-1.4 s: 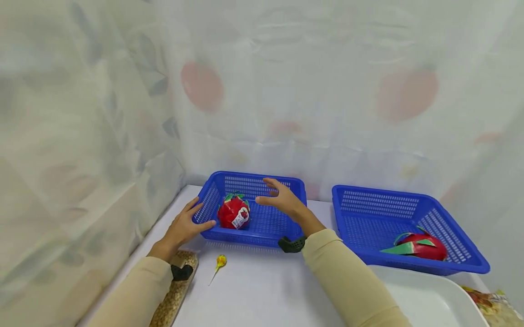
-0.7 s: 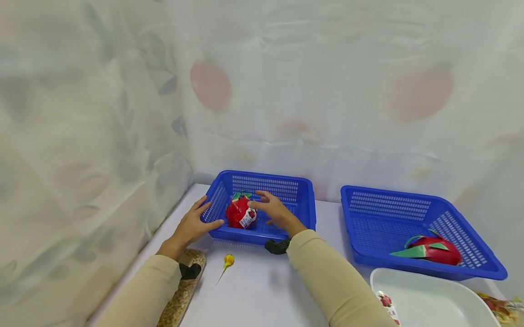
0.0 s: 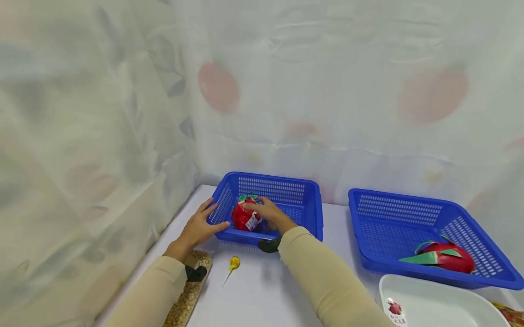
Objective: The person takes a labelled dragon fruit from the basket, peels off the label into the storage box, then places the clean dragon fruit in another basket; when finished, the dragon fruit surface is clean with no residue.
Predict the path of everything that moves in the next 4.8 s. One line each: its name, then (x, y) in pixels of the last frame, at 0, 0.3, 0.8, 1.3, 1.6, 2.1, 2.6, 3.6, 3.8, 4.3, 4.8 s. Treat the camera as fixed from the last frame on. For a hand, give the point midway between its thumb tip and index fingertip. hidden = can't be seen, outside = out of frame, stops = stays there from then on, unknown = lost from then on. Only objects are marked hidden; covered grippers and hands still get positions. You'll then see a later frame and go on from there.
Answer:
red dragon fruit with green tips: (246, 214) (245, 215) (244, 214) (240, 213) (242, 213) (249, 215) (247, 215) (252, 215) (257, 210) (267, 196) (281, 213)
white and red fruit label: (254, 221) (252, 223) (249, 223) (245, 218) (248, 219) (255, 221) (247, 217) (253, 214) (259, 208) (275, 191) (295, 211)
right hand: (246, 203) (241, 206) (240, 207) (243, 204) (244, 204) (238, 206) (238, 209) (244, 206) (252, 200) (265, 186) (282, 203)

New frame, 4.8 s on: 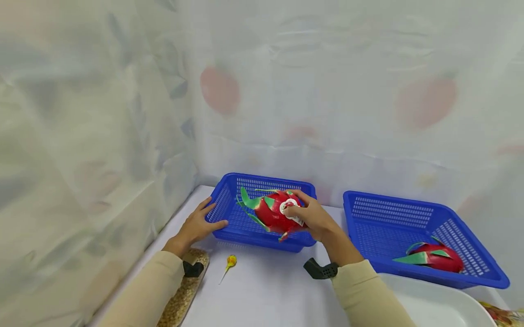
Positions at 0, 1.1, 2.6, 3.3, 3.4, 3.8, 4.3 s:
red dragon fruit with green tips: (277, 212) (286, 284) (291, 289) (293, 288) stops
white and red fruit label: (291, 210) (303, 283) (306, 288) stops
left hand: (214, 212) (212, 210) (254, 241) (289, 280) (290, 281) (291, 291) (295, 291)
right hand: (278, 202) (288, 275) (291, 280) stops

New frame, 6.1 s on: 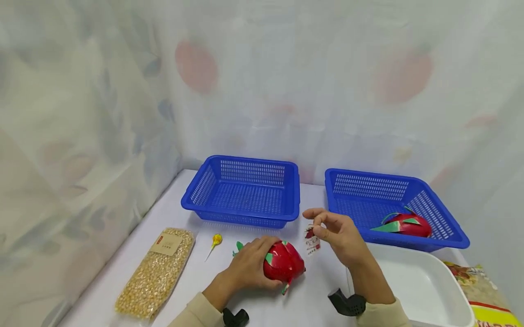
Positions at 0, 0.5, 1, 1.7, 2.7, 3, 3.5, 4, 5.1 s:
white and red fruit label: (312, 239) (344, 236) (377, 251) (385, 272) (383, 278) stops
right hand: (310, 232) (347, 224) (382, 240) (388, 266) (382, 277) (379, 278) (378, 276) (379, 275) (418, 244)

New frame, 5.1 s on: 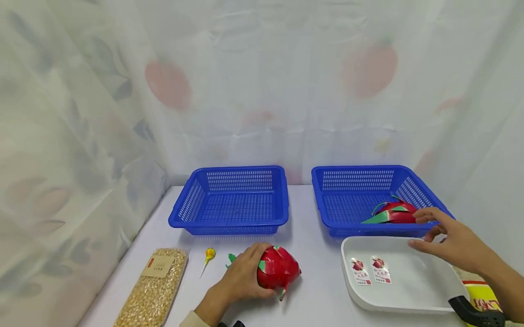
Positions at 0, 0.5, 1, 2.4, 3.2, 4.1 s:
red dragon fruit with green tips: (275, 268) (275, 268) (275, 268) (286, 257) (322, 209) (354, 186)
left hand: (269, 271) (269, 270) (268, 270) (278, 260) (314, 210) (350, 184)
right hand: (408, 232) (431, 211) (431, 212) (424, 218) stops

